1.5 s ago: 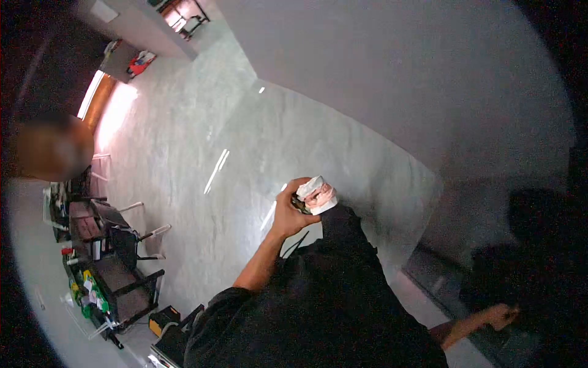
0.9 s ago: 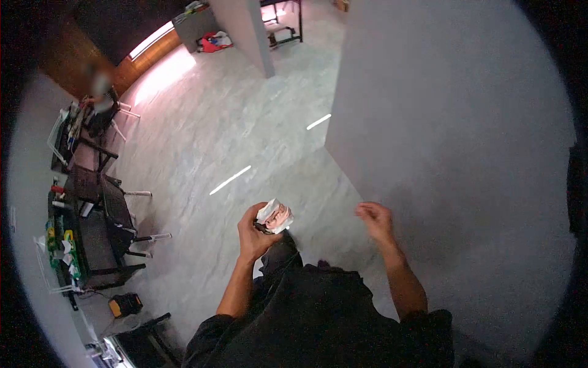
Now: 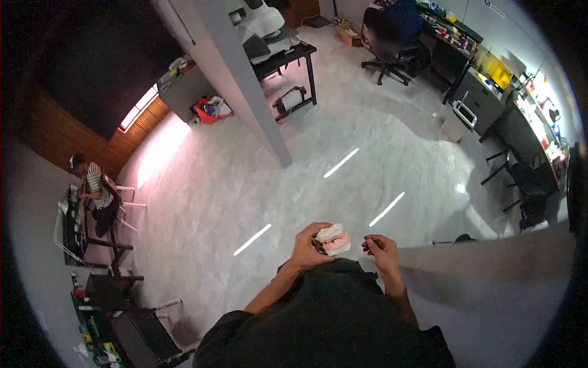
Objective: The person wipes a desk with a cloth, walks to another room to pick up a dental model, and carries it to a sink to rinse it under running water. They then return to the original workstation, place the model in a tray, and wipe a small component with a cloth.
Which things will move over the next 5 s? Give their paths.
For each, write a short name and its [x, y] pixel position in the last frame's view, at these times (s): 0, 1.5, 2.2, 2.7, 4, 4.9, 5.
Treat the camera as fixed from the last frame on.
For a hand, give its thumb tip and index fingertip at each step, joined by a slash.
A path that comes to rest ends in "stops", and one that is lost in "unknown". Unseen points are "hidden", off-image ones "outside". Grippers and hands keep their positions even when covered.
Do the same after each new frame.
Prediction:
white and pink dental model: [332, 240] [496, 110] [529, 111] [525, 99] [532, 101] [536, 109] [536, 110]
left hand: [334, 255]/[330, 228] [498, 115]/[496, 109] [528, 113]/[529, 109] [526, 102]/[525, 97] [533, 104]/[531, 98] [536, 109]/[536, 106] [536, 110]/[537, 107]
right hand: [368, 241]/[365, 240] [518, 130]/[517, 130] [534, 131]/[534, 132] [537, 120]/[536, 120] [546, 149]/[547, 150] [538, 112]/[537, 111] [538, 113]/[537, 111]

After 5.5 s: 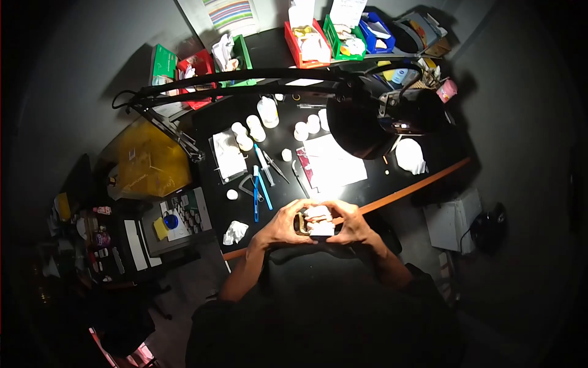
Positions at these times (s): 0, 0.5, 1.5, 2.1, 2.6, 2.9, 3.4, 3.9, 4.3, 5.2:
white and pink dental model: [315, 221] [432, 150] hidden hidden hidden hidden [377, 39] [344, 27] [341, 33] hidden
white tissue cloth: [352, 45] [352, 45] hidden hidden [361, 28] [358, 27] [322, 82] [281, 188] [281, 202] [317, 232]
left hand: [314, 243]/[315, 203] [292, 227]/[283, 200] [359, 55]/[358, 40] [361, 35]/[360, 32] [358, 27]/[359, 24] [348, 17]/[345, 15] [307, 78]/[302, 74] [264, 186]/[260, 184] [262, 199]/[258, 198] [302, 224]/[299, 223]
right hand: [327, 238]/[324, 205] [424, 155]/[434, 133] [448, 137]/[458, 120] [446, 142]/[455, 125] [446, 141]/[455, 122] [446, 143]/[454, 126] [377, 56]/[390, 37] [340, 38]/[359, 21] [349, 38]/[362, 25] [406, 148]/[407, 148]

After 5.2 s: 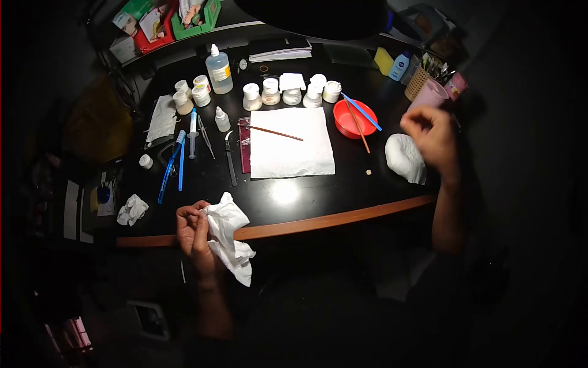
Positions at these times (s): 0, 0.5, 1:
white tissue cloth: [229, 237] [291, 216] [298, 181]
small dental crown: [368, 172] [365, 173] [293, 135]
left hand: [205, 215]/[199, 210] [271, 189]/[275, 183] [292, 137]/[290, 127]
right hand: [402, 117]/[403, 118] [364, 175]/[366, 173] [310, 140]/[308, 133]

